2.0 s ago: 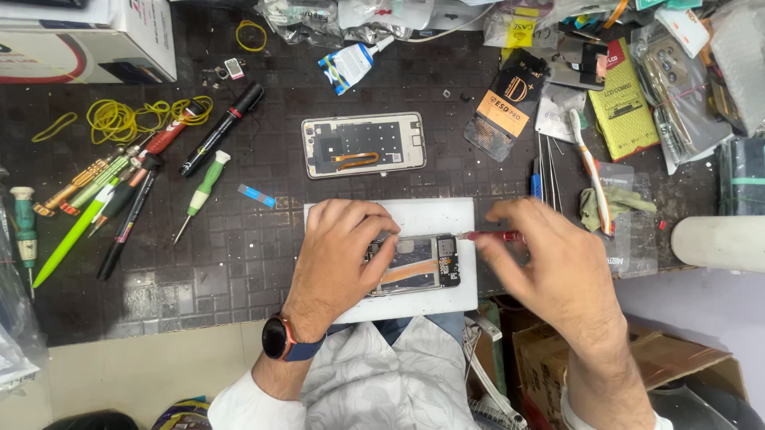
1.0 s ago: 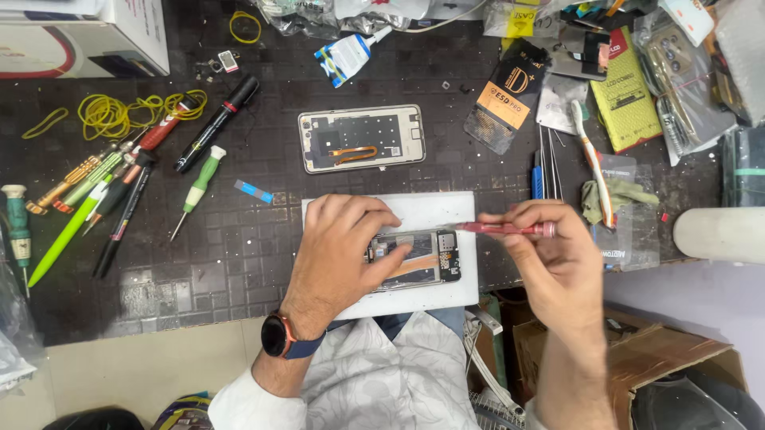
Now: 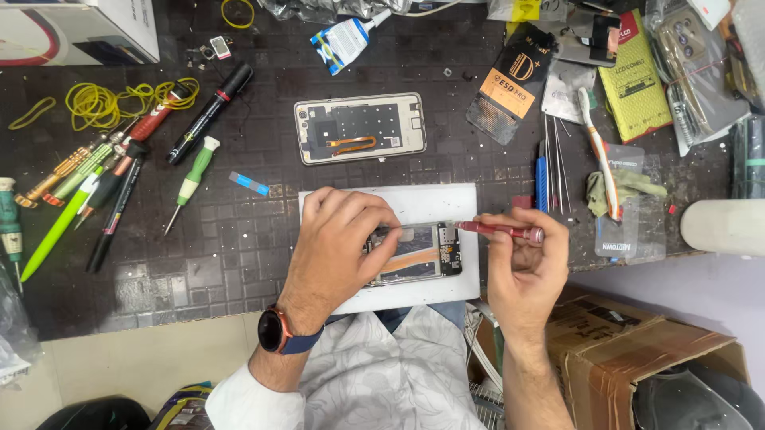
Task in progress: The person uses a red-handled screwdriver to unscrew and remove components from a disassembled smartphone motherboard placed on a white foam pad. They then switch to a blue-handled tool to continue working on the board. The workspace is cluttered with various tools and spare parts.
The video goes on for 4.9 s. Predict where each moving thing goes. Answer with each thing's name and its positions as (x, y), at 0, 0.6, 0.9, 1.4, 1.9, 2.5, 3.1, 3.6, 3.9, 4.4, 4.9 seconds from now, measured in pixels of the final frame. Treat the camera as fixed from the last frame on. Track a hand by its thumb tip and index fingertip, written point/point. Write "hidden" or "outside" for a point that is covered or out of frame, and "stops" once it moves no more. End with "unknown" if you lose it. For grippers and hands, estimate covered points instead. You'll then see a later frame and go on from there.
red precision screwdriver: (496, 231) (487, 236) (472, 231) (470, 227) (470, 227) (472, 226) (482, 222) (508, 217) (502, 224) (499, 224) (465, 228)
right hand: (502, 231)/(519, 213) (487, 236)/(503, 211) (459, 227)/(470, 210) (463, 239)/(466, 219) (468, 224)/(469, 210) (477, 225)/(484, 215) (486, 230)/(491, 213) (493, 217)/(536, 190) (489, 225)/(532, 201) (482, 222)/(526, 203) (455, 240)/(460, 214)

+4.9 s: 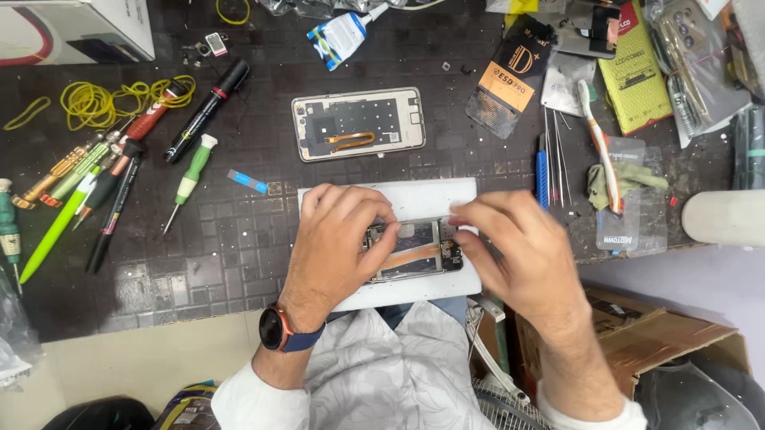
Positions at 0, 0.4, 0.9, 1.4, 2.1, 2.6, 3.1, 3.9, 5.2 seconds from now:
red precision screwdriver: (466, 222) (468, 226) (469, 221) (472, 221) (477, 219) (483, 219) (468, 217) (509, 251) (496, 271)
right hand: (457, 234)/(461, 208) (482, 238)/(480, 221) (467, 245)/(471, 210) (469, 234)/(467, 190) (478, 227)/(469, 200) (486, 229)/(485, 200) (480, 220)/(491, 203) (511, 244)/(529, 221) (489, 272)/(491, 240)

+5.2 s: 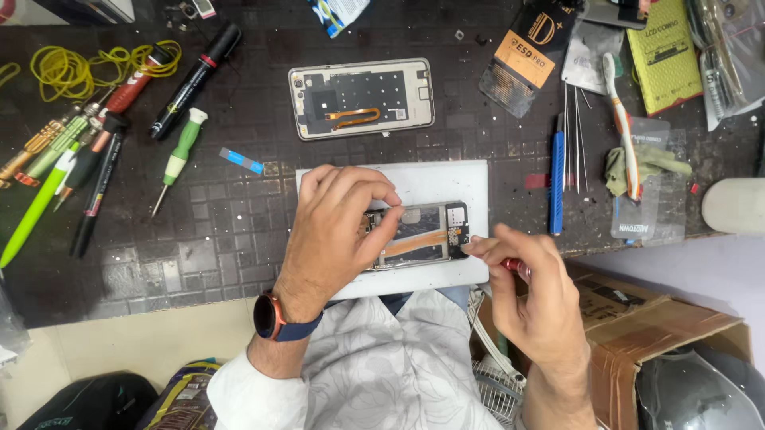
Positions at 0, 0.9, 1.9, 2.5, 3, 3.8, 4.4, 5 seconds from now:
red precision screwdriver: (504, 260) (494, 268) (483, 253) (485, 250) (492, 251) (497, 258) (510, 268) (508, 249)
left hand: (398, 213)/(390, 204) (400, 221)/(393, 210) (353, 161)/(353, 149) (418, 226)/(418, 214) (418, 227)/(416, 217) (418, 230)/(418, 218) (423, 236)/(421, 218) (434, 258)/(438, 244)
right hand: (496, 261)/(501, 228) (496, 271)/(501, 264) (505, 269)/(499, 256) (494, 277)/(495, 246) (490, 261)/(504, 234) (486, 280)/(507, 239) (519, 278)/(528, 263) (516, 256)/(537, 226)

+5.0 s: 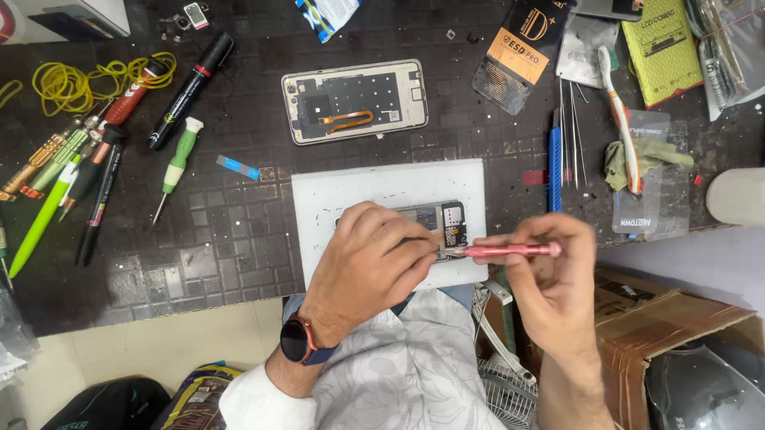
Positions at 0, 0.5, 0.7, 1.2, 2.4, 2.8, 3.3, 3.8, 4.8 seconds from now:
red precision screwdriver: (504, 250) (512, 249) (511, 246) (468, 256) (469, 250) (457, 252) (468, 253) (471, 253) (475, 255)
left hand: (429, 260)/(433, 246) (426, 250)/(422, 239) (424, 249)/(420, 240) (421, 244)/(421, 232) (396, 194)/(387, 160) (412, 219)/(412, 193) (411, 220)/(411, 197) stops
right hand: (513, 256)/(533, 226) (512, 254)/(549, 230) (509, 253)/(543, 230) (470, 282)/(460, 270) (492, 278)/(480, 250) (488, 288)/(467, 261) (486, 265)/(480, 238) (476, 266)/(481, 235) (476, 279)/(480, 236)

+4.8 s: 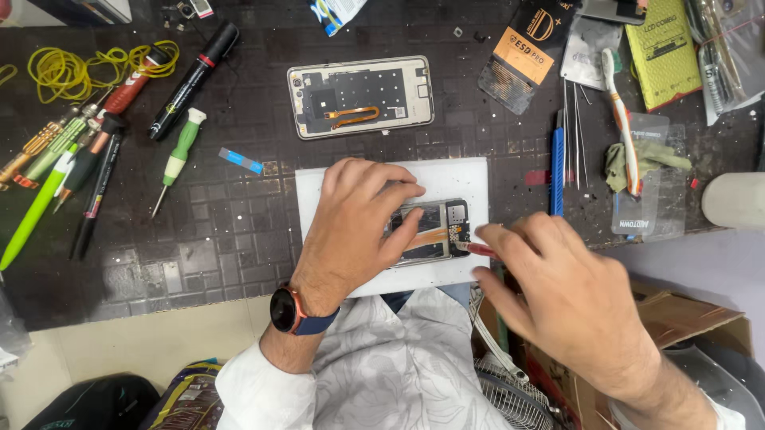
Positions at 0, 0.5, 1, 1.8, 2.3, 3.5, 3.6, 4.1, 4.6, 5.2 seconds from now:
red precision screwdriver: (482, 250) (488, 251) (485, 251) (510, 233) (540, 247) (523, 249) (517, 248) (503, 244) (489, 243) (489, 241)
left hand: (418, 215)/(416, 195) (419, 218)/(417, 197) (420, 218)/(418, 197) (437, 252)/(435, 225) (439, 246)/(435, 223) (434, 240)/(429, 219) stops
right hand: (482, 274)/(487, 230) (485, 269)/(492, 221) (485, 264)/(494, 237) (523, 239)/(538, 221) (539, 244)/(587, 242) (511, 254)/(520, 211) (517, 252)/(522, 238) (523, 262)/(512, 236) (510, 271)/(498, 239) (509, 272)/(501, 241)

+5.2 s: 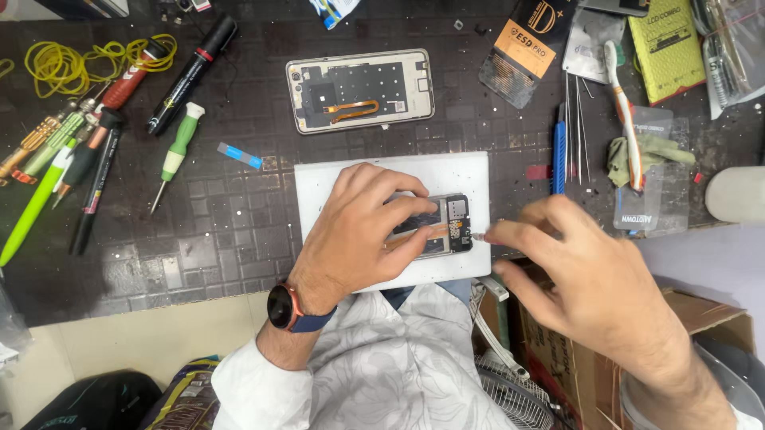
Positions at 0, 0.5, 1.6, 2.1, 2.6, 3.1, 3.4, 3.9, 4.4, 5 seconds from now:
red precision screwdriver: (488, 238) (506, 242) (501, 241) (503, 242) (501, 240) (503, 242) (529, 245) (505, 214) (533, 254) (506, 257)
left hand: (430, 234)/(425, 216) (432, 237)/(426, 216) (430, 235)/(425, 217) (428, 237)/(424, 216) (427, 234)/(424, 215) (422, 232)/(421, 213) (428, 234)/(425, 215) (435, 250)/(428, 227) (431, 228)/(422, 220) (426, 224)/(418, 217)
right hand: (508, 268)/(500, 237) (506, 261)/(511, 217) (519, 240)/(521, 226) (519, 241)/(524, 229) (519, 246)/(525, 230) (518, 250)/(523, 232) (536, 254)/(552, 226) (524, 211)/(531, 201) (541, 253)/(574, 233) (505, 258)/(538, 239)

